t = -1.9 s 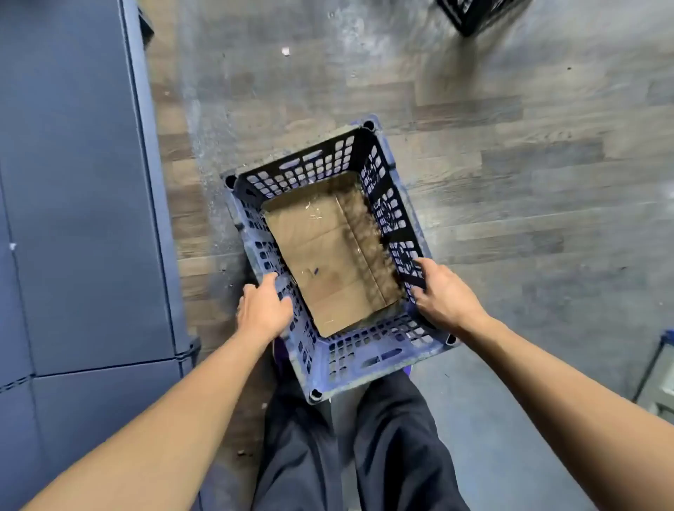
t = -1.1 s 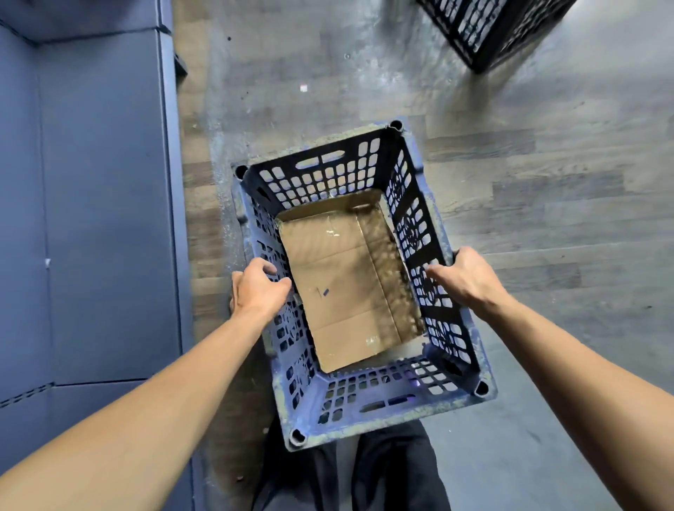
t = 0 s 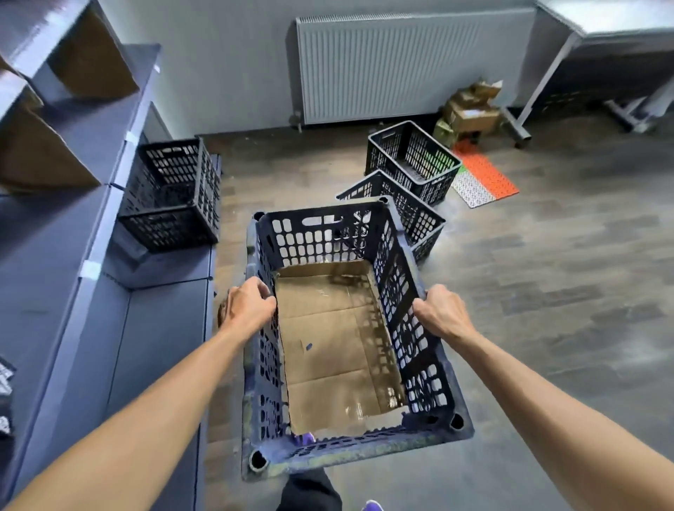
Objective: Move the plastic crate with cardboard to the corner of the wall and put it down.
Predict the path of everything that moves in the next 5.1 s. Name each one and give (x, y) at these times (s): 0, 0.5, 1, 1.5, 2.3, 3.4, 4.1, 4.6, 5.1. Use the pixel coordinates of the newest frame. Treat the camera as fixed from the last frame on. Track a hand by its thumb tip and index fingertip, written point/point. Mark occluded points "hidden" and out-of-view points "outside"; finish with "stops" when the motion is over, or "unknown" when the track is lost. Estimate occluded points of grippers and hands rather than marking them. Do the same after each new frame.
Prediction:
blue plastic crate with cardboard: (342, 337) (309, 271) (315, 196) (302, 147) (271, 91) (255, 40) (248, 23) (240, 30) (232, 38)
left hand: (268, 299)/(268, 296) (237, 235)/(236, 234) (248, 173)/(247, 173) (239, 125)/(237, 125) (221, 69)/(220, 69) (212, 29)/(213, 32) (207, 21)/(208, 19) (200, 37)/(194, 34) (199, 47)/(194, 48)
right hand: (425, 306)/(428, 313) (388, 238)/(388, 239) (379, 163)/(380, 162) (358, 114)/(358, 113) (319, 67)/(319, 63) (288, 16)/(290, 22) (267, 5)/(272, 7) (257, 12)/(260, 14) (250, 20)/(253, 25)

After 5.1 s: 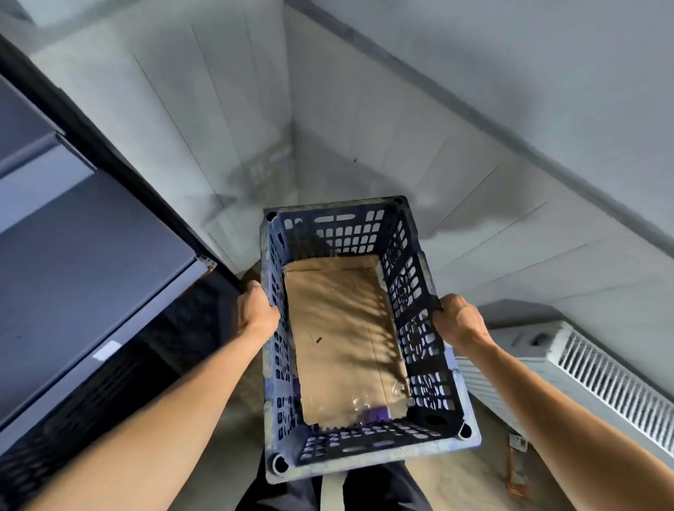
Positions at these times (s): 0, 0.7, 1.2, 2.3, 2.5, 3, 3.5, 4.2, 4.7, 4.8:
blue plastic crate with cardboard: (356, 335) (353, 338) (354, 331) (350, 322) (348, 319) (347, 310) (341, 301) (347, 303) stops
left hand: (271, 307)/(260, 300) (297, 335)/(291, 334) (315, 330)/(304, 328) (351, 329)/(333, 318) (350, 338)/(338, 321) (353, 366)/(354, 351) (360, 379)/(358, 367) (372, 375)/(372, 363) (387, 413)/(389, 400) (392, 422)/(394, 407)
right hand: (441, 312)/(440, 321) (409, 289)/(410, 296) (392, 291)/(394, 295) (398, 320)/(395, 314) (402, 335)/(399, 327) (375, 383)/(377, 374) (373, 397)/(375, 394) (390, 389)/(386, 380) (421, 414)/(417, 406) (426, 419)/(422, 407)

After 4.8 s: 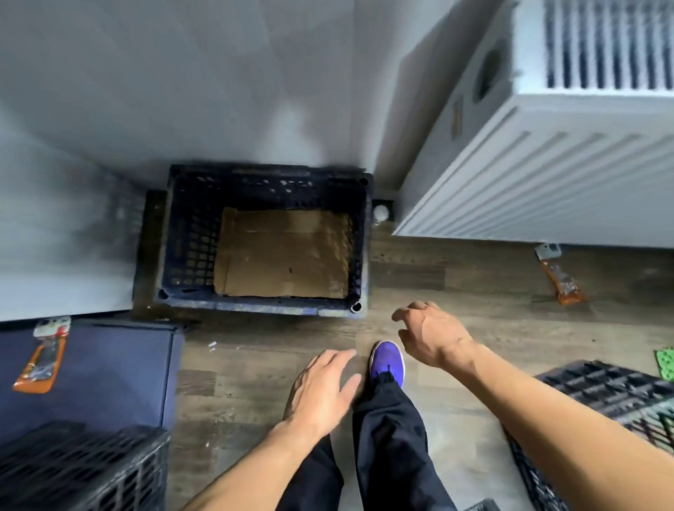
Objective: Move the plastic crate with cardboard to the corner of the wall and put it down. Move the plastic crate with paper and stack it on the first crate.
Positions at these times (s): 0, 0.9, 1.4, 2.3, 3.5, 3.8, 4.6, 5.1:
black plastic crate with paper: (482, 506) (482, 506) (482, 506) (482, 506) outside outside outside outside
left hand: (356, 370)/(354, 344) outside/(473, 488) outside outside outside outside outside outside
right hand: (403, 329)/(394, 314) outside outside outside outside outside outside outside

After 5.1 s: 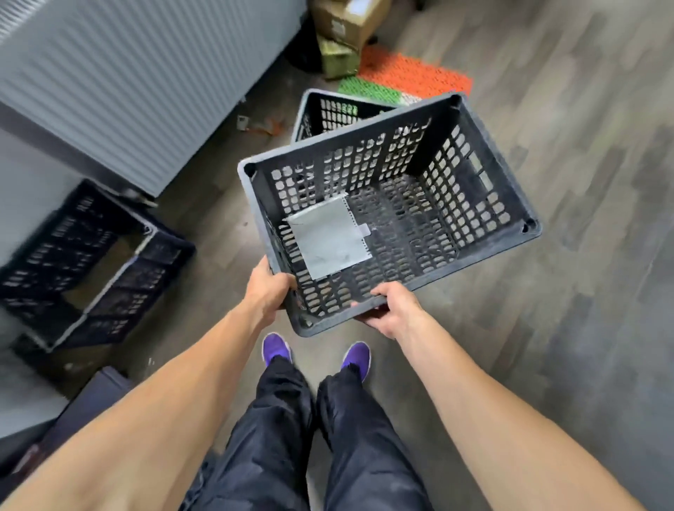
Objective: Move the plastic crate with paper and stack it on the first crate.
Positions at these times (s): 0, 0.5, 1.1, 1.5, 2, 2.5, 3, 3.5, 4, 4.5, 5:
black plastic crate with paper: (384, 216) (204, 201) (11, 217) outside outside outside outside outside outside outside outside
left hand: (292, 288)/(292, 266) (94, 312)/(89, 281) outside outside outside outside outside outside outside outside (1, 305)/(12, 299)
right hand: (373, 297)/(371, 293) (208, 298)/(214, 290) (45, 308)/(50, 299) outside outside outside (17, 253)/(11, 253) (13, 253)/(31, 265) (8, 252)/(30, 250) (48, 224)/(64, 217) (45, 227)/(68, 221)

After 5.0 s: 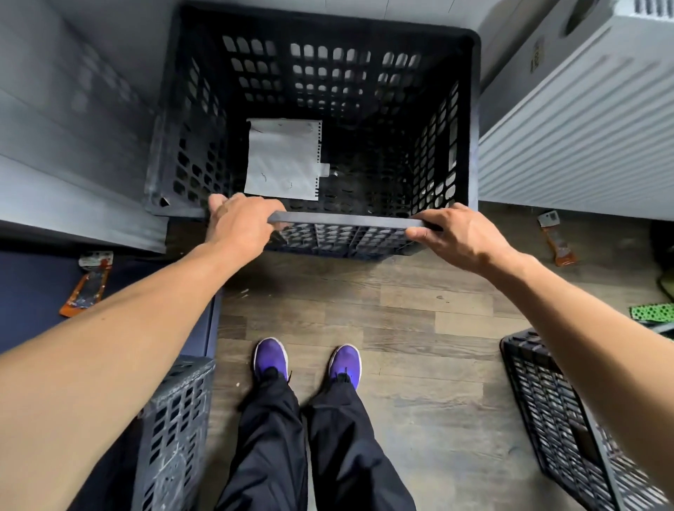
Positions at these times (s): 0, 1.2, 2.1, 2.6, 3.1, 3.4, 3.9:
black plastic crate with paper: (321, 137) (323, 132) (327, 132) (331, 134) (343, 134) (347, 134) (343, 130)
left hand: (264, 216)/(278, 223) (268, 206)/(274, 213) (275, 212)/(278, 212) (207, 217)/(216, 197) (215, 211)/(209, 209) (200, 203)/(205, 202) (204, 202)/(212, 205)
right hand: (407, 228)/(416, 229) (404, 224)/(406, 226) (403, 224)/(412, 225) (336, 233)/(348, 207) (270, 212)/(280, 207) (280, 213)/(270, 201) (272, 210)/(270, 203)

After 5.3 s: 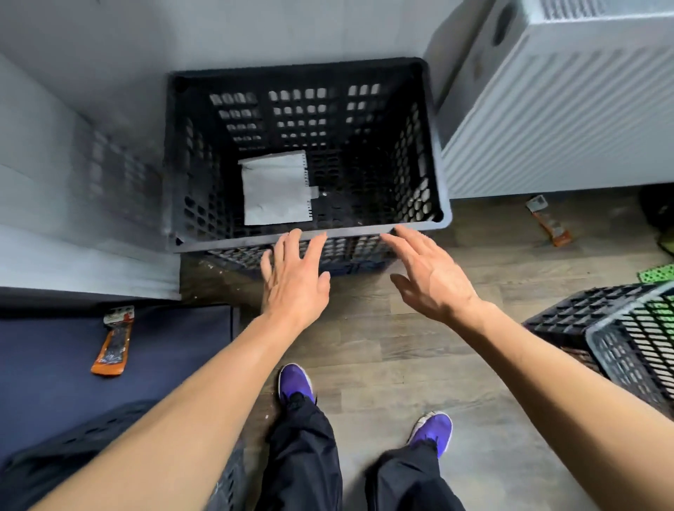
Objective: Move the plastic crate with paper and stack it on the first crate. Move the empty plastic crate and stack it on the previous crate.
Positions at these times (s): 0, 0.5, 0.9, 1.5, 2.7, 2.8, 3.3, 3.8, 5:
empty black plastic crate: (616, 342) (616, 342) (616, 342) (616, 342) (619, 364) (619, 365) (633, 367) (634, 381) (628, 280)
left hand: (325, 268)/(320, 232) (533, 370)/(530, 330) (646, 425)/(652, 389) (660, 409)/outside (594, 371)/(600, 374) (594, 371)/(605, 379) (612, 361)/(615, 369) (635, 384)/(640, 385) (627, 464)/(662, 461)
right hand: (397, 276)/(388, 233) (599, 389)/(595, 356) outside outside (655, 472)/(651, 449) (659, 473)/(651, 443) outside/(668, 454) outside outside

